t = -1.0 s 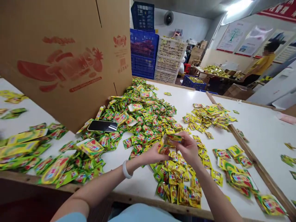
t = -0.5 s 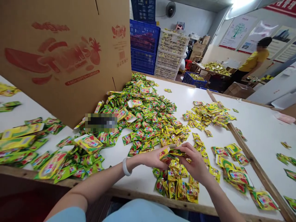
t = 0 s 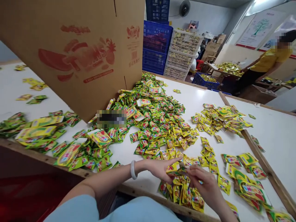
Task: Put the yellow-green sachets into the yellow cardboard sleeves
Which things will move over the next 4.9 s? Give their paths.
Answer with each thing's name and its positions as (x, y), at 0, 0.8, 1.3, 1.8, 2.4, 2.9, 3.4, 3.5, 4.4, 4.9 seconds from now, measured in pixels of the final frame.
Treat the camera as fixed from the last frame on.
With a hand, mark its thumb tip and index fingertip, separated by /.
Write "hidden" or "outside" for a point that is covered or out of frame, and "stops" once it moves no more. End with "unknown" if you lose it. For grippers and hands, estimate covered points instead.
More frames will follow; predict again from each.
yellow cardboard sleeve: (173, 168) (184, 178) (182, 183) (223, 192) (277, 203) stops
small stack of yellow-green sachets: hidden hidden hidden hidden (181, 139) (172, 153) (185, 157) (190, 157) (180, 154) hidden
yellow cardboard sleeve: (138, 115) (138, 115) (138, 115) (138, 115) (138, 115) (138, 115) (140, 117) (146, 107) (171, 155) (177, 166)
left hand: (171, 188)/(181, 156) (185, 198)/(190, 187) (184, 206)/(194, 184) (169, 153)/(173, 144) (163, 137)/(165, 139) (168, 149)/(169, 149) (136, 119)/(142, 112) (146, 116)/(146, 108) (176, 172)/(177, 149) (175, 186)/(180, 152)
right hand: (191, 175)/(184, 174) (192, 179)/(187, 179) (191, 186)/(187, 192) unknown

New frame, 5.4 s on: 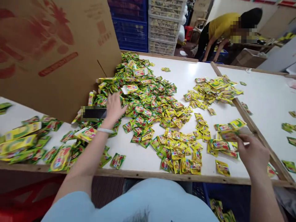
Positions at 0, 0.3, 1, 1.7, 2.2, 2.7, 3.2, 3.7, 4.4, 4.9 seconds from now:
yellow cardboard sleeve: (233, 128) (258, 144) (258, 144) (258, 144) (258, 144) hidden hidden hidden hidden hidden
yellow cardboard sleeve: (124, 103) (129, 103) (152, 125) (153, 124) (158, 118) (155, 119) (152, 120) (170, 135) (178, 148) (218, 149)
small stack of yellow-green sachets: hidden hidden (167, 142) (178, 139) (168, 140) (185, 148) (189, 147) (180, 127) hidden hidden
left hand: (130, 107)/(122, 95) (131, 111)/(127, 97) (161, 139)/(159, 146) (151, 126)/(146, 125) (167, 130)/(165, 124) (156, 126)/(163, 119) (147, 123)/(153, 118) (180, 150)/(172, 144) (179, 164)/(183, 147) (152, 110)/(154, 105)
right hand: (231, 136)/(233, 136) (183, 139)/(182, 133) (172, 146)/(172, 148) (177, 143)/(184, 147) (167, 143)/(163, 140) (185, 150)/(185, 150) (190, 148)/(187, 147) (182, 131)/(178, 129) (185, 155)/(179, 155) unknown

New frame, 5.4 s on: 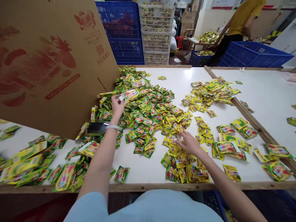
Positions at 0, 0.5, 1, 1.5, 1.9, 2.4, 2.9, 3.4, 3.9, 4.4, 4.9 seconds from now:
yellow cardboard sleeve: (146, 112) (161, 123) (161, 123) (158, 122) (166, 133) (170, 141) (173, 147) (183, 156) outside hidden hidden
small stack of yellow-green sachets: hidden (187, 139) (161, 149) (182, 141) (179, 142) (191, 133) (184, 141) hidden hidden hidden hidden
filled yellow cardboard sleeve: (227, 147) (227, 147) (227, 147) (227, 147) (227, 147) (227, 147) (227, 147) (227, 147) (227, 147) (227, 147) (222, 142)
right hand: (177, 140)/(177, 137) (185, 138)/(188, 136) (164, 149)/(166, 152) (181, 144)/(180, 143) (180, 149)/(179, 144) (190, 140)/(187, 134) (191, 145)/(182, 147) (187, 162)/(184, 167) (294, 125)/outside (228, 152)/(220, 138) (231, 150)/(220, 135)

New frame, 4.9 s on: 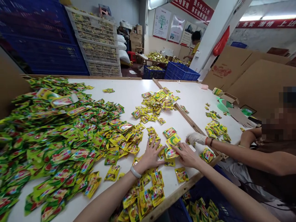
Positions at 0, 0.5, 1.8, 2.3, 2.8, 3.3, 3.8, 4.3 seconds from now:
filled yellow cardboard sleeve: (172, 152) (171, 146) (204, 116) hidden hidden hidden hidden hidden
bunch of yellow sleeves and sachets: (156, 105) (156, 105) (156, 105) (156, 105) (163, 103) (168, 128) (146, 153) (142, 153)
left hand: (167, 164)/(165, 147) (167, 163)/(163, 147) (165, 161)/(165, 152) (162, 149)/(162, 145) (159, 96)/(156, 93) (166, 121)/(166, 116) unknown
right hand: (181, 156)/(171, 144) (177, 149)/(168, 139) (207, 121)/(208, 112) (180, 96)/(188, 95) (168, 98)/(174, 95) (172, 121)/(172, 120) (158, 159)/(145, 148) (174, 109)/(182, 107)

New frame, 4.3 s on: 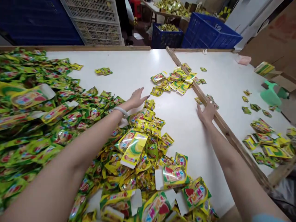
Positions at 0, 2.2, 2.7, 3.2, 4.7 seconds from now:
bunch of yellow cardboard sleeves: (176, 80) (178, 77) (160, 102) (126, 151) outside
yellow cardboard sleeve: hidden hidden hidden (157, 102) (145, 115)
left hand: (150, 94)/(144, 86) (147, 69)/(148, 65) (150, 97)/(152, 95) (116, 131)/(121, 133) (39, 174)/(58, 154)
right hand: (199, 103)/(211, 99) (185, 69)/(184, 70) (166, 100)/(167, 96) (131, 140)/(137, 131) (156, 124)/(153, 116)

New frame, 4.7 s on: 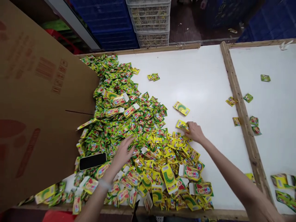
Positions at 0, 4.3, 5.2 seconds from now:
yellow cardboard sleeve: hidden outside (125, 214)
left hand: (134, 146)/(137, 137) outside/(123, 217) (131, 201)/(126, 193)
right hand: (187, 131)/(186, 123) outside outside

